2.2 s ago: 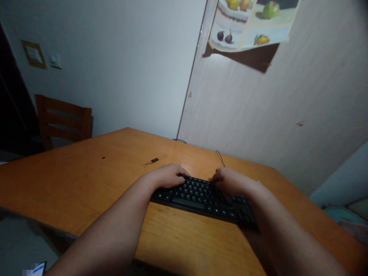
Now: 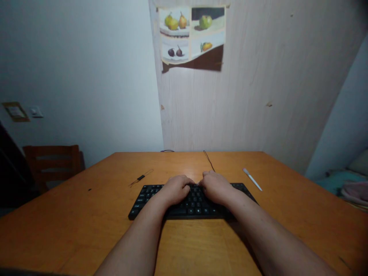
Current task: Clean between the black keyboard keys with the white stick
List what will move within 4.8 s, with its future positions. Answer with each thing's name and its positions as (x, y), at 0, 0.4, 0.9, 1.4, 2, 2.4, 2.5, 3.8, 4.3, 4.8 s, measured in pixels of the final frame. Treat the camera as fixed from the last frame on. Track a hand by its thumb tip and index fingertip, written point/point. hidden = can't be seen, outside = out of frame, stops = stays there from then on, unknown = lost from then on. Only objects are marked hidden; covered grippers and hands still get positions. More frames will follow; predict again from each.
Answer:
right hand: (206, 185)/(202, 189) (207, 182)/(205, 185) (212, 187)/(207, 190) (209, 185)/(207, 190) (209, 186)/(208, 189) (210, 186)/(208, 190) (212, 183)/(210, 186) (214, 187)/(214, 189) (220, 184)/(217, 187) (222, 188)/(219, 192)

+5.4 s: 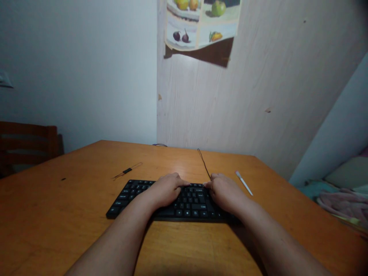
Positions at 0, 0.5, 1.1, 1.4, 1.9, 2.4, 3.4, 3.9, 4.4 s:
left hand: (179, 188)/(191, 185) (179, 188)/(191, 186) (179, 188)/(191, 185) (179, 188)/(191, 186) (179, 188)/(191, 185) (178, 188)/(191, 185) (178, 187)/(190, 184) (178, 187)/(190, 184) (195, 215)/(192, 182)
right hand: (213, 189)/(209, 192) (213, 190)/(210, 194) (219, 188)/(214, 191) (217, 187)/(214, 191) (217, 189)/(214, 192) (223, 186)/(218, 190) (223, 190)/(217, 192) (229, 189)/(223, 193) (234, 191)/(228, 196)

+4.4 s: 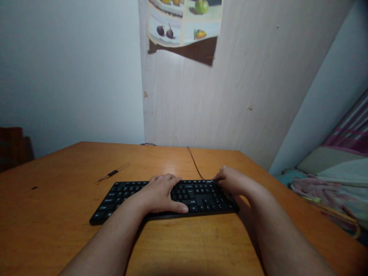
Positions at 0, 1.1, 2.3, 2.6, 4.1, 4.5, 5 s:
right hand: (221, 184)/(216, 189) (221, 186)/(216, 189) (228, 186)/(222, 190) stops

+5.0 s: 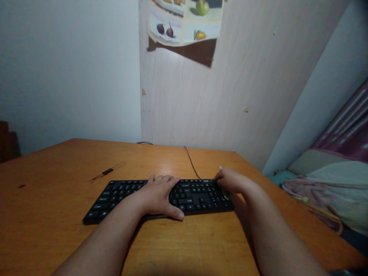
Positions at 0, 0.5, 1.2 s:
crumpled white wipe: hidden (206, 182) (193, 184)
left hand: (181, 220)/(180, 179) (190, 194)/(186, 170) (190, 177)/(186, 182)
right hand: (222, 185)/(216, 189) (203, 173)/(197, 170) (192, 174)/(192, 171)

